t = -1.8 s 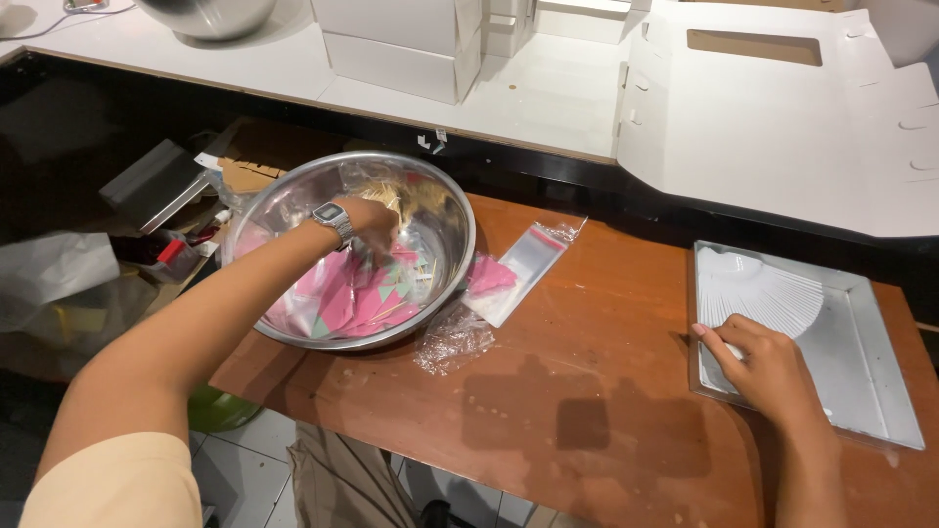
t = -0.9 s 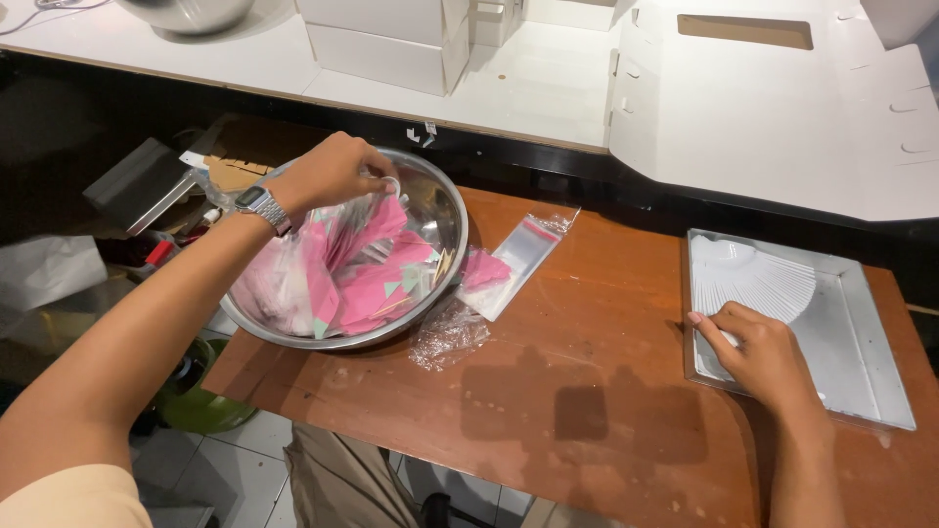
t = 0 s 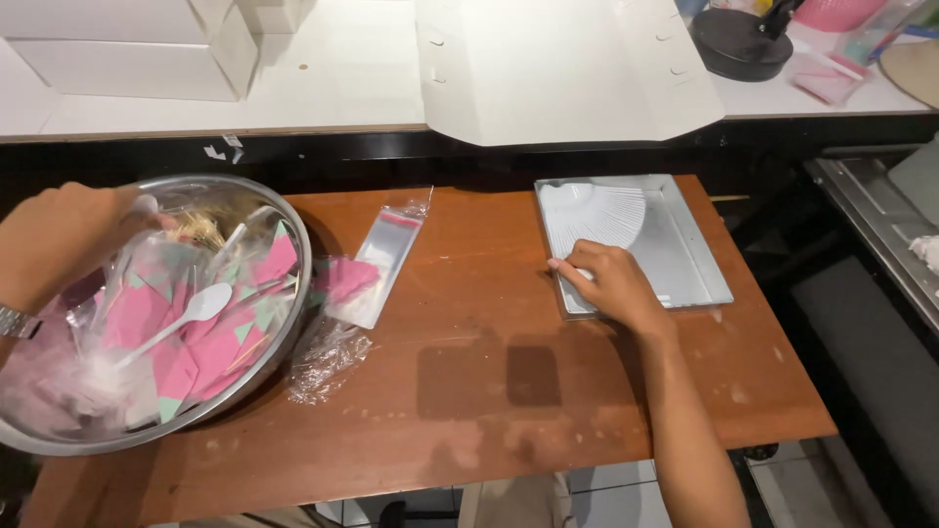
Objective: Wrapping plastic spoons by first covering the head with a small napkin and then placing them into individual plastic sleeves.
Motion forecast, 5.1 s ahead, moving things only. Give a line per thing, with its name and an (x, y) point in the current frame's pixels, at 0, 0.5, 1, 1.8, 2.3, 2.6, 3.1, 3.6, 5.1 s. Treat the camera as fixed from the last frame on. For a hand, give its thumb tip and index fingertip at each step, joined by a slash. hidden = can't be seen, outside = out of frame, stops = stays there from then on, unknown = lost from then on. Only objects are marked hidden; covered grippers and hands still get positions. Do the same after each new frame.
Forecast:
white plastic spoon: (144, 207) (428, 268) (458, 277) (468, 298) (469, 291) (468, 291) (471, 289) (469, 287) (485, 295)
small crumpled white napkin: (582, 273) (546, 250) (486, 258) (475, 280) (465, 297) (481, 283) (505, 261) (474, 300) (497, 259)
left hand: (169, 228)/(121, 222) (443, 256)/(456, 260) (453, 284)/(478, 301) (474, 311)/(482, 327) (469, 307)/(474, 328) (469, 308)/(467, 325) (466, 306)/(461, 320) (462, 310)/(477, 298) (478, 311)/(491, 309)
right hand: (553, 264)/(572, 281) (546, 250)/(542, 225) (501, 280)/(489, 248) (472, 297)/(461, 287) (468, 296)/(461, 292) (471, 302)/(462, 302) (505, 266)/(502, 270) (467, 313)/(452, 311) (504, 266)/(491, 265)

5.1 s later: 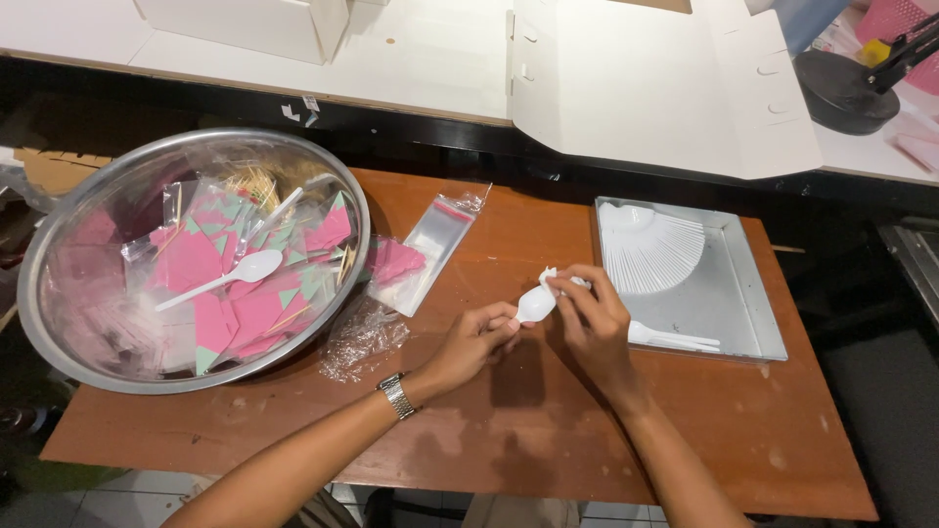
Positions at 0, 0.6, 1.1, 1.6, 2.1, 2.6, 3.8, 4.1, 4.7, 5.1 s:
white plastic spoon: (528, 311) (506, 292) (514, 302) (514, 307) (499, 299) (482, 283) (517, 306) (526, 310) (678, 305) (656, 331)
small crumpled white napkin: (555, 279) (556, 287) (531, 307) (530, 320) (518, 336) (517, 359) (576, 334) (573, 335) (727, 319) (704, 330)
left hand: (519, 326)/(532, 326) (503, 298)/(517, 297) (518, 313)/(516, 290) (518, 316)/(516, 295) (502, 301)/(505, 292) (487, 279)/(491, 276) (518, 307)/(516, 307) (527, 312)/(525, 305) (519, 324)/(527, 314) (518, 325)/(527, 318)
right hand: (560, 287)/(547, 283) (555, 289)/(554, 275) (527, 315)/(517, 304) (521, 320)/(528, 313) (505, 338)/(517, 333) (511, 372)/(513, 359) (530, 326)/(531, 310) (534, 317)/(529, 310) (690, 313)/(676, 305) (675, 334)/(658, 326)

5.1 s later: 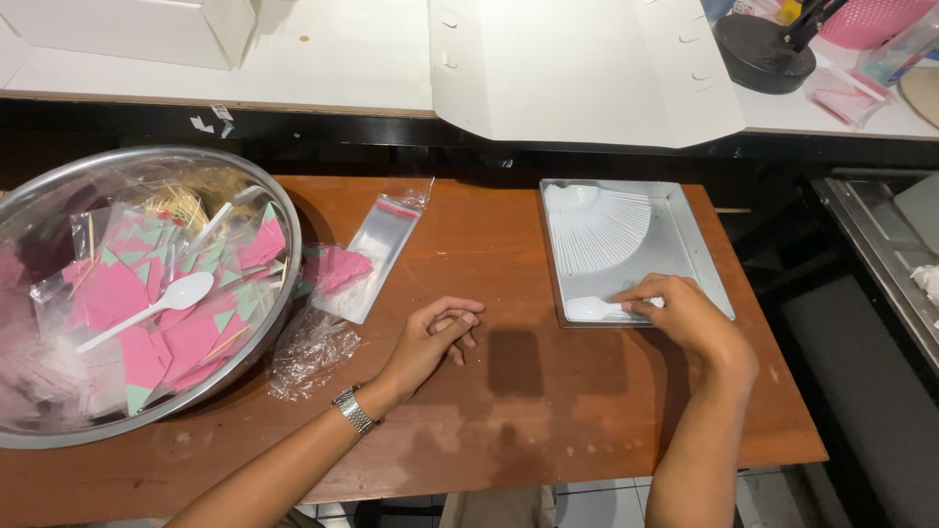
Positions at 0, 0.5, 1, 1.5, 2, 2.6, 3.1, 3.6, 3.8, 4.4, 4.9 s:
white plastic spoon: (155, 307) (155, 307) (155, 307) (155, 307) (155, 307) (155, 307) (115, 289) (454, 289) (454, 294) (443, 297) (457, 304)
small crumpled white napkin: (654, 302) (653, 303) (655, 302) (649, 299) (540, 347) (517, 359) (522, 334) (514, 280) (487, 286) hidden hidden
left hand: (472, 319)/(481, 310) (472, 321)/(482, 311) (467, 320)/(470, 295) (469, 322)/(471, 296) (483, 349)/(493, 346) (146, 307)/(128, 318) (103, 292)/(83, 281) (447, 301)/(466, 299) (445, 307)/(461, 305) (432, 313)/(454, 307) (452, 314)/(465, 302)
right hand: (627, 309)/(611, 303) (621, 311)/(613, 304) (623, 303)/(623, 309) (612, 298)/(614, 302) (489, 330)/(526, 355) (486, 345)/(520, 360) (496, 322)/(498, 341) (502, 286)/(503, 266) (484, 297)/(480, 274) (453, 295)/(452, 299) (480, 289)/(474, 283)

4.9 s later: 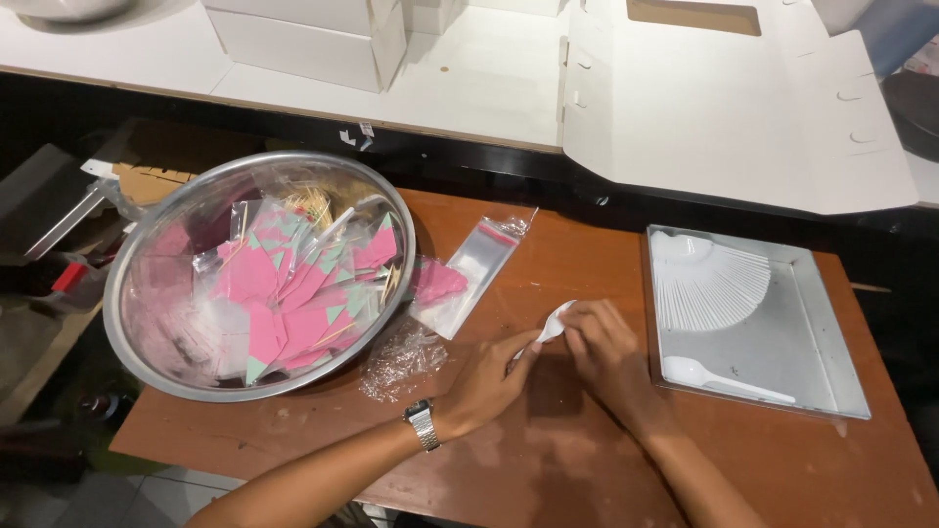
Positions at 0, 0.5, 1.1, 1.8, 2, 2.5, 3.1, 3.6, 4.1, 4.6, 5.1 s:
white plastic spoon: (543, 334) (545, 326) (536, 323) (540, 318) (540, 327) (537, 315) (516, 303) (512, 305) (523, 327) (696, 320) (729, 350)
small crumpled white napkin: hidden (581, 297) (563, 314) (564, 333) (588, 291) (557, 335) (541, 355) (596, 337) (678, 334) (771, 331) (803, 352)
left hand: (538, 344)/(550, 333) (546, 331)/(560, 332) (531, 335)/(545, 314) (531, 333)/(546, 330) (532, 333)/(546, 334) (536, 328)/(541, 315) (521, 310)/(518, 294) (524, 316)/(518, 313) (543, 338)/(536, 332) (549, 359)/(558, 346) (549, 363)/(557, 355)
right hand: (569, 324)/(565, 317) (588, 308)/(581, 313) (555, 322)/(543, 312) (549, 339)/(531, 332) (598, 297)/(590, 289) (541, 324)/(538, 322) (516, 343)/(512, 340) (580, 331)/(567, 322) (544, 346)/(545, 337) (707, 336)/(697, 325) (745, 363)/(731, 358)

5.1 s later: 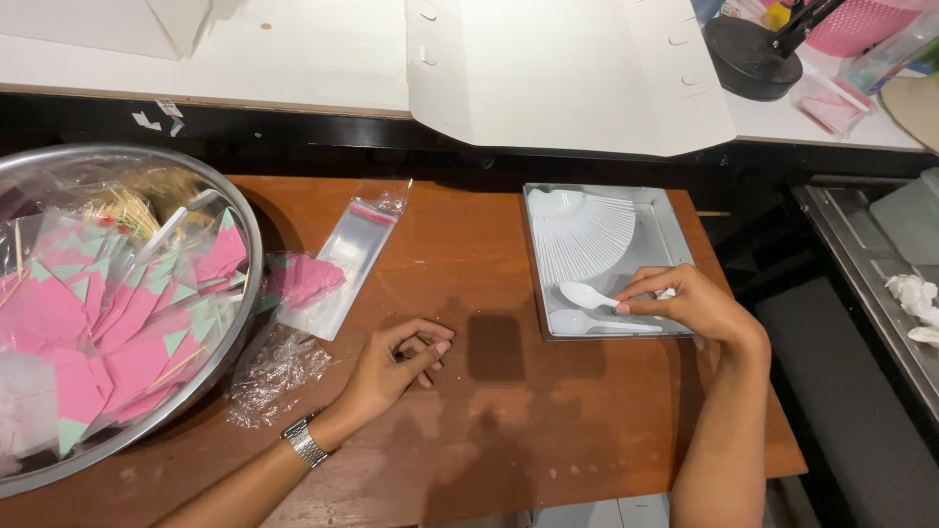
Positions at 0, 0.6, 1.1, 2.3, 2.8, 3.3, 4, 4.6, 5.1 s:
white plastic spoon: (607, 301) (600, 314) (596, 323) stops
white plastic spoon: hidden hidden hidden hidden hidden hidden (112, 144) (465, 283) (456, 313)
small crumpled white napkin: (665, 293) (656, 301) (649, 303) (621, 295) (600, 248) (592, 253) (561, 273) (518, 278) (504, 300)
left hand: (440, 350)/(448, 340) (453, 361)/(465, 360) (453, 362)/(465, 360) (451, 362)/(461, 363) (436, 430)/(448, 415) (178, 199)/(136, 216) (119, 167)/(113, 166) (425, 326)/(436, 299) (447, 347)/(464, 339)
right hand: (620, 312)/(608, 309) (613, 320)/(606, 321) (609, 327)/(603, 329) (578, 290)/(584, 315) (604, 262)/(587, 233) (596, 261)/(585, 241) (566, 277)/(551, 263) (513, 294)/(513, 268) (501, 304)/(496, 288)

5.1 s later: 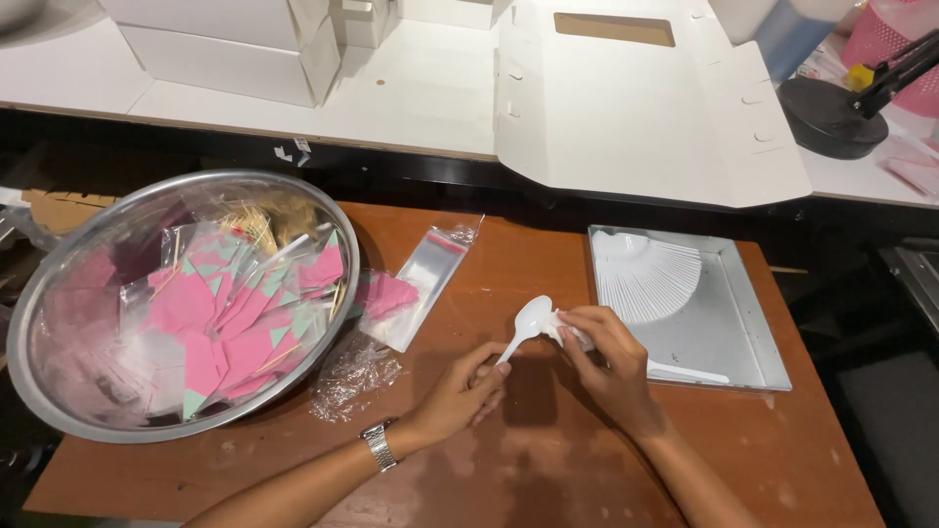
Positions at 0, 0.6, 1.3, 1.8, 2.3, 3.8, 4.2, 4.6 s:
white plastic spoon: (518, 337) (505, 346) (503, 351) (502, 348) (506, 352) (500, 348) (510, 355) (513, 352)
small crumpled white napkin: (566, 329) (525, 350) (523, 341) hidden hidden (513, 340) (521, 334) (539, 327)
left hand: (507, 368)/(523, 363) (488, 376)/(509, 341) (501, 367)/(514, 373) (495, 367)/(493, 385) (501, 367)/(495, 393) (500, 361)/(507, 342) (509, 367)/(518, 351) (507, 365)/(513, 348)
right hand: (563, 332)/(559, 316) (518, 370)/(512, 337) (524, 348)/(510, 340) (509, 363)/(504, 351) (521, 350)/(514, 340) (515, 354)/(492, 345) (529, 332)/(519, 324) (541, 325)/(531, 318)

